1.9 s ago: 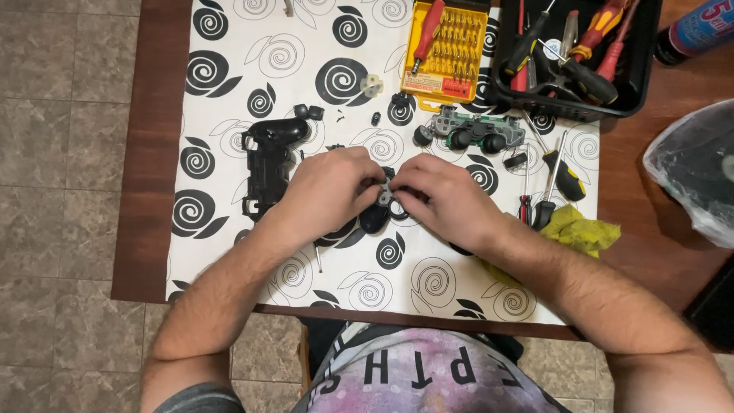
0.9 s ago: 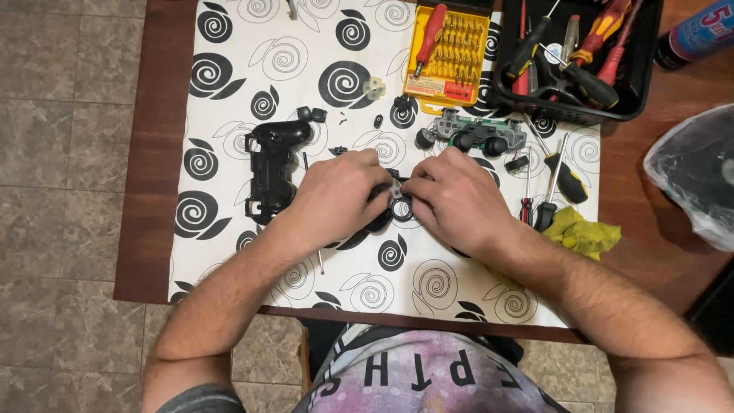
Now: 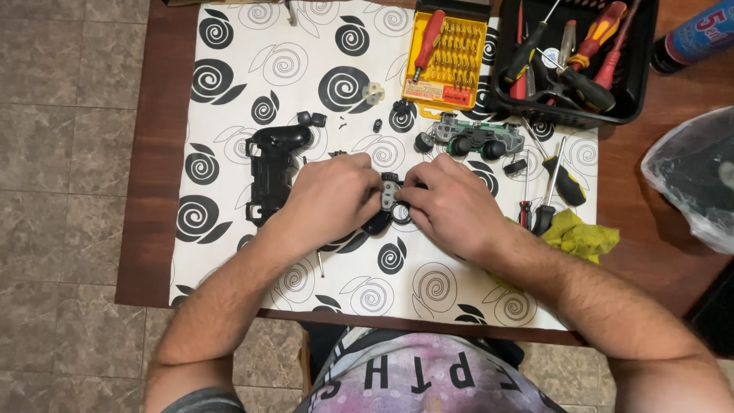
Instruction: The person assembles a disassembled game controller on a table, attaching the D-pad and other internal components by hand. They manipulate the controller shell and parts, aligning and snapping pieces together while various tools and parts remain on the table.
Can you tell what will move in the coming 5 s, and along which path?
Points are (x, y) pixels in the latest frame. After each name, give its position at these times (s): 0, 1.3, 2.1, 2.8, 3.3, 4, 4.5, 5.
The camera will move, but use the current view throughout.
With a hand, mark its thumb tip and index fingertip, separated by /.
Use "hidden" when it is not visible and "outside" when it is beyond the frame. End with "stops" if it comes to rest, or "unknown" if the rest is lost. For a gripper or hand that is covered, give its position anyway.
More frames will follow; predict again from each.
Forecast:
black controller front shell: (397, 203) (432, 191) (423, 209) (423, 209) (423, 209) (423, 209) (423, 209) (456, 219)
black face-button cluster: (401, 108) (401, 108) (401, 108) (401, 108) (401, 108) (401, 105) (417, 133) (434, 165)
left hand: (378, 194)/(372, 194) (418, 229)/(418, 176) (337, 137)/(347, 131) (376, 99)/(378, 85) (339, 74)/(346, 72) (392, 117)/(397, 98) (454, 186)/(463, 189) (448, 206)/(447, 205)
right hand: (410, 202)/(402, 199) (463, 258)/(460, 174) (464, 257)/(465, 173) (479, 209)/(468, 173) (493, 194)/(479, 168) (488, 187)/(477, 169) (466, 247)/(473, 169) (467, 266)/(467, 162)

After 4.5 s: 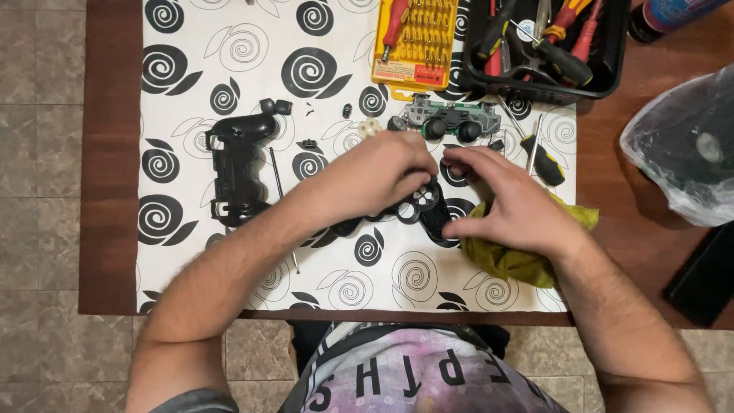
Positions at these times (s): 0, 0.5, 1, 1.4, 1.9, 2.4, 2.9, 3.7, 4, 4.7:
black controller front shell: (411, 206) (427, 210) (426, 206) (425, 206) (394, 196) (392, 197) (392, 197) (426, 210) (429, 212) (436, 215)
beige rubber button membrane: (369, 130) (369, 130) (369, 130) (369, 130) (369, 130) (368, 128) (398, 153) (428, 191) (431, 192) (434, 195)
black face-button cluster: (390, 118) (408, 151) (429, 187) (428, 185) (427, 190) (427, 190) (427, 190) hidden hidden hidden
left hand: (428, 173)/(438, 175) (425, 193)/(425, 192) (425, 186)/(427, 159) (418, 186)/(430, 158) (376, 109)/(384, 97) (371, 139)/(370, 130) (399, 150)/(404, 140) (426, 185)/(429, 186) (427, 184)/(428, 184) (423, 195)/(425, 182)
right hand: (445, 236)/(448, 154) (447, 254)/(443, 146) (441, 256)/(440, 144) (441, 251)/(442, 142) (440, 250)/(439, 143) (440, 251)/(438, 143) stops

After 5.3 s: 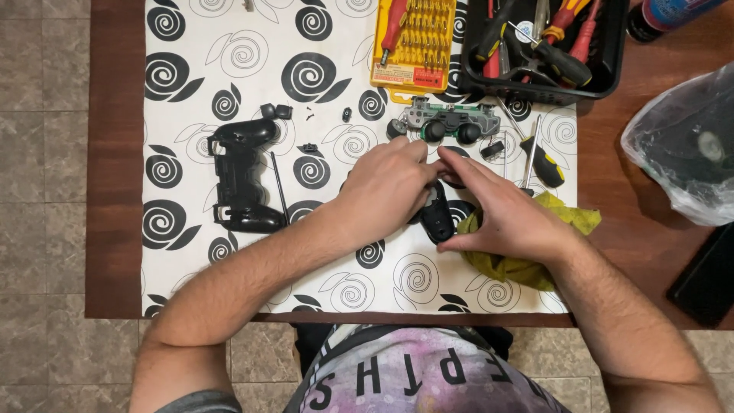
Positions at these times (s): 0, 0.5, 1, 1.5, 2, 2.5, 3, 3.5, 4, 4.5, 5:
left hand: (420, 191)/(426, 181) (420, 201)/(424, 184) (419, 204)/(421, 189) (417, 198)/(417, 188) (422, 192)/(425, 179) (422, 200)/(423, 183) (422, 193)/(419, 186) (423, 200)/(420, 186) (407, 187)/(409, 182) (408, 195)/(404, 195) (404, 189)/(404, 195)
right hand: (447, 255)/(442, 146) (446, 255)/(442, 146) (445, 255)/(441, 145) (445, 258)/(441, 147) (447, 254)/(441, 146) (445, 254)/(441, 146) (447, 257)/(442, 146) (445, 254)/(442, 145) (445, 255)/(431, 178) (437, 256)/(432, 201) (438, 257)/(435, 202)

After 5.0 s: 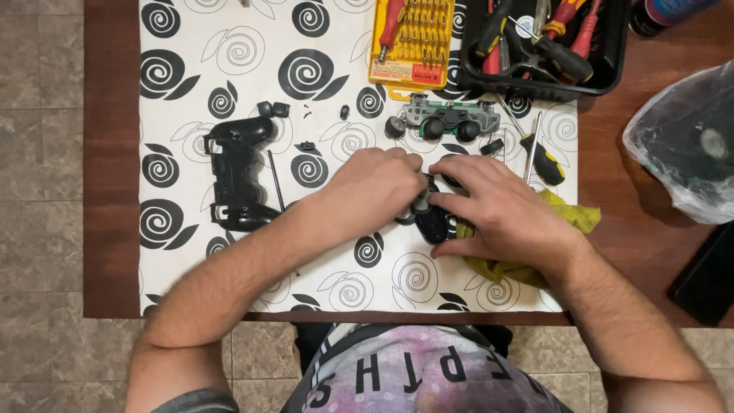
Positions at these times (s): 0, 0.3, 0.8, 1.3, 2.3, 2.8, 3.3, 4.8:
left hand: (402, 187)/(402, 193) (403, 200)/(398, 209) (402, 193)/(391, 200) (399, 193)/(386, 206) (401, 191)/(390, 206) (401, 191)/(389, 206) (397, 187)/(384, 200) (403, 189)/(399, 195)
right hand: (437, 255)/(433, 201) (431, 253)/(430, 206) (436, 253)/(436, 199) (435, 256)/(435, 199) (433, 251)/(433, 194) (434, 252)/(435, 199) (436, 252)/(435, 198) (439, 246)/(441, 180)

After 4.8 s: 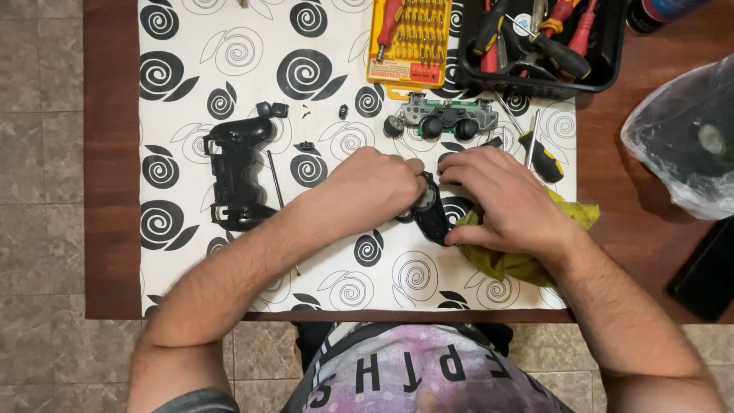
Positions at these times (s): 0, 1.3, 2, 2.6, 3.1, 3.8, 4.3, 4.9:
beige rubber button membrane: (424, 197) (445, 176) (445, 177) (446, 176) (452, 178) (424, 197) stops
left hand: (402, 188)/(398, 194) (434, 168)/(436, 175) (434, 170)/(433, 178) (435, 176)/(433, 184) (446, 185)/(448, 176) (411, 190)/(413, 191) (404, 201)/(408, 187) (397, 199)/(405, 187)
right hand: (439, 245)/(440, 178) (448, 188)/(450, 151) (450, 185)/(453, 157) (449, 183)/(452, 154) (457, 179)/(460, 161) (440, 192)/(433, 185) stops

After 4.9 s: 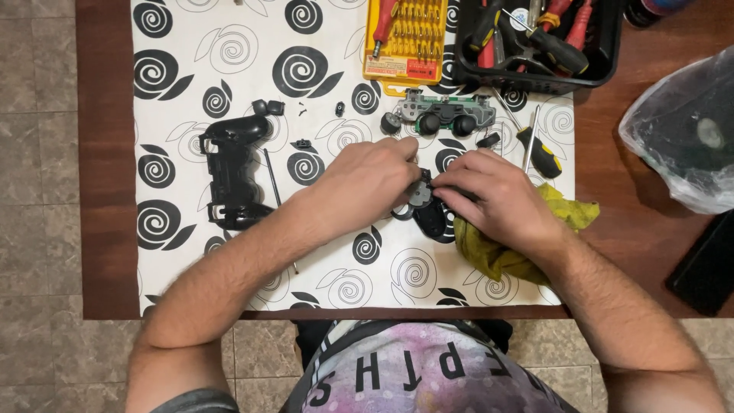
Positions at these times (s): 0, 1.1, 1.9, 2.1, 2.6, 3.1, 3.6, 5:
black controller front shell: (422, 213) (422, 212) (385, 197) (385, 197) (384, 194) stops
small black oval button: (339, 109) (339, 109) (339, 109) (339, 109) (339, 109) (339, 109) hidden (348, 135)
left hand: (395, 196)/(404, 184) (404, 195)/(401, 188) (379, 154)/(380, 140) (343, 140)/(343, 129) (341, 168)/(339, 162) (293, 113)/(299, 105) (343, 129)/(358, 129) (342, 143)/(358, 122)
right hand: (438, 190)/(433, 182) (435, 204)/(435, 196) (437, 266)/(426, 151) (435, 259)/(425, 151) (430, 237)/(431, 229) (429, 234)/(446, 227) (434, 233)/(443, 228) (440, 233)/(443, 230)

